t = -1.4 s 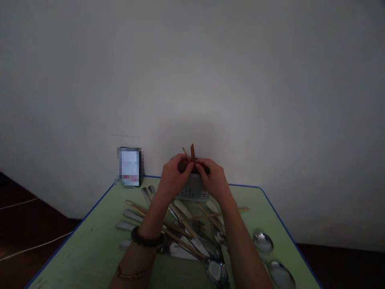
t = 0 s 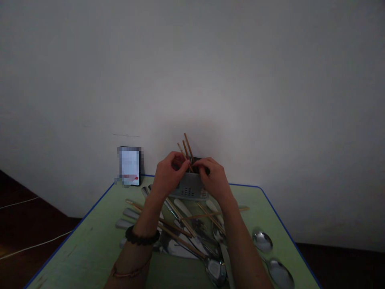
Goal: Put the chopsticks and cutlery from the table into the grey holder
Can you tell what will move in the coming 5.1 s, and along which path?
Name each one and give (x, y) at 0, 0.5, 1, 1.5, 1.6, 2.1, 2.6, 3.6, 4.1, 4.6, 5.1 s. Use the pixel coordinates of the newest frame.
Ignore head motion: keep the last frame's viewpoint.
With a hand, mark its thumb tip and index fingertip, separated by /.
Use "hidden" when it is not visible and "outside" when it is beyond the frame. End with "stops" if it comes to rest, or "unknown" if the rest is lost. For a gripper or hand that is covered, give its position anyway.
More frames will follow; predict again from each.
brown wooden chopstick: (218, 213) (218, 213) (218, 213) (218, 213) (218, 213) hidden hidden (225, 237) (194, 230) (197, 236) (195, 245)
left hand: (190, 160)/(185, 159) (189, 161)/(187, 160) (188, 161)/(188, 162) (186, 162)/(188, 160) (184, 161)/(187, 159) (174, 222)/(178, 213) (151, 226)/(161, 211) (173, 233)/(176, 234) (149, 226)/(152, 224) (146, 222)/(153, 215) (150, 230)/(152, 224)
right hand: (201, 166)/(192, 165) (200, 167)/(190, 163) (202, 166)/(192, 165) (203, 167)/(193, 167) (204, 167)/(194, 167) (215, 205)/(207, 202) (215, 230)/(210, 210) (202, 235)/(196, 232) (227, 227)/(224, 229) (234, 233)/(229, 234) (234, 235)/(230, 236)

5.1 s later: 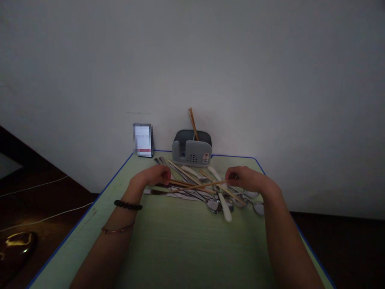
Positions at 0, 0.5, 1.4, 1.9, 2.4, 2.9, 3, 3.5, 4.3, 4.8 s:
brown wooden chopstick: (201, 186) (191, 191) (200, 190) stops
wooden chopstick with patterned tip: hidden (191, 179) (203, 164) (209, 169) (202, 159) (211, 167) (214, 169) (229, 170) (227, 176) (229, 176)
left hand: (166, 184)/(167, 181) (174, 172)/(176, 172) (175, 162)/(174, 163) (191, 164)/(185, 168) (180, 155)/(182, 152) (188, 163)/(184, 167) (189, 165)/(186, 169) (187, 169)/(188, 169) (189, 181)/(185, 187) (184, 173)/(184, 175)
right hand: (229, 182)/(227, 183) (223, 186)/(219, 185) (226, 166)/(227, 174) (217, 169)/(218, 177) (219, 162)/(219, 171) (212, 167)/(210, 174) (213, 168)/(211, 174) (218, 170)/(215, 171) (214, 178)/(210, 180) (217, 176)/(214, 179)

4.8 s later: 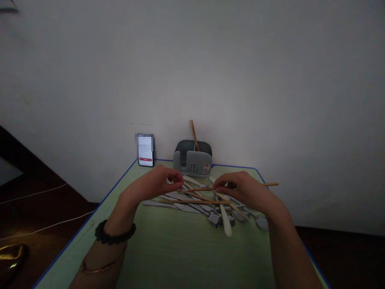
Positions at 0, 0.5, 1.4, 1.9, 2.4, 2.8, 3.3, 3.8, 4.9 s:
wooden chopstick with patterned tip: (229, 188) (228, 188) (245, 181) (223, 162) (232, 153) (233, 136) (204, 142) (201, 140) (198, 143)
left hand: (183, 184)/(183, 186) (184, 187)/(182, 188) (178, 178)/(179, 180) (186, 181)/(187, 183) (186, 178)/(180, 186) (188, 181)/(183, 186) (187, 189)/(185, 191) (187, 190)/(183, 192) (172, 193)/(177, 194)
right hand: (217, 188)/(214, 191) (216, 190)/(214, 191) (227, 175)/(222, 177) (222, 158)/(220, 158) (238, 149)/(234, 151) (229, 134)/(227, 136) (202, 146)/(204, 148) (202, 142)/(202, 144) (209, 207)/(204, 199)

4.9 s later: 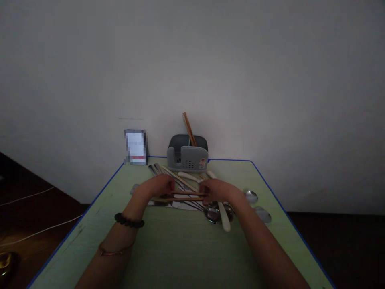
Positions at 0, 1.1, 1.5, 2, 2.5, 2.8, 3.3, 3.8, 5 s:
brown wooden chopstick: (189, 199) (193, 190) (194, 194) hidden hidden hidden hidden hidden hidden
steel table knife: (168, 204) (168, 204) (173, 212) (172, 227) (171, 227) (170, 230) (170, 230) (171, 231) (169, 227)
steel spoon: (205, 210) (205, 210) (206, 211) (204, 222) (202, 222) stops
left hand: (168, 191)/(173, 191) (172, 205)/(182, 180) (180, 206)/(185, 187) (176, 215)/(184, 205) (175, 212)/(183, 197) (175, 212)/(183, 199) (173, 207)/(178, 194) (172, 210)/(182, 200) (170, 206)/(173, 194)
right hand: (207, 203)/(201, 194) (212, 197)/(210, 186) (203, 199)/(205, 182) (204, 207)/(201, 189) (206, 209)/(208, 189) (208, 205)/(206, 189) (207, 204)/(203, 197) (206, 207)/(203, 195) (207, 206)/(204, 192)

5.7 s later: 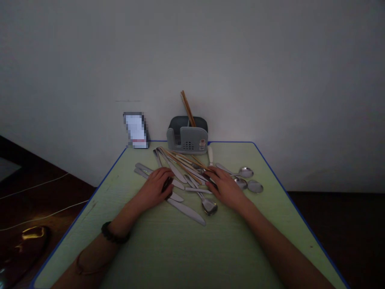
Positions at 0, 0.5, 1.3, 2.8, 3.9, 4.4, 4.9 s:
light wooden chopstick: hidden hidden hidden (200, 168) (202, 163) (200, 141) (200, 149)
pile of mixed cutlery: (189, 174) (190, 175) (197, 173) (197, 181) (195, 176) stops
left hand: (172, 185)/(175, 176) (175, 185)/(180, 172) (190, 170)/(194, 167) (184, 180)/(185, 178) (200, 165)/(200, 167) (179, 146)/(181, 150) (169, 143)/(171, 145)
right hand: (208, 182)/(204, 172) (209, 181)/(203, 173) (219, 172)/(213, 168) (214, 195)/(211, 171) (202, 164)/(202, 170) (215, 132)/(217, 142) (223, 148)/(231, 161)

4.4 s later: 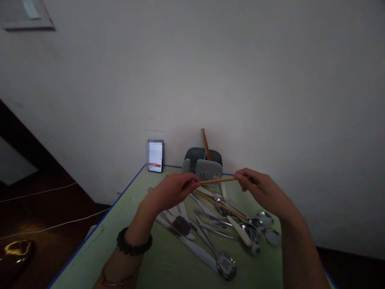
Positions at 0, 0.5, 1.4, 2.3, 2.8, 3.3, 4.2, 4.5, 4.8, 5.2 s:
light wooden chopstick: (220, 181) (218, 189) (229, 192) (239, 175) (257, 168) (239, 164) (215, 150) (215, 149) (211, 148) (211, 149)
left hand: (199, 184)/(199, 186) (191, 179)/(191, 180) (201, 185)/(199, 183) (203, 186)/(201, 187) (201, 184)/(201, 182) (192, 182)/(193, 165) (191, 183)/(187, 160) (191, 184)/(187, 161) (191, 186)/(185, 163) (190, 187)/(185, 165)
right hand: (236, 176)/(236, 184) (243, 193)/(250, 207) (235, 192)/(226, 196) (230, 178)/(227, 176) (249, 165)/(246, 161) (240, 166)/(236, 164) (215, 149)/(214, 147) (215, 150)/(215, 145) (217, 151)/(214, 149) (225, 167)/(223, 162)

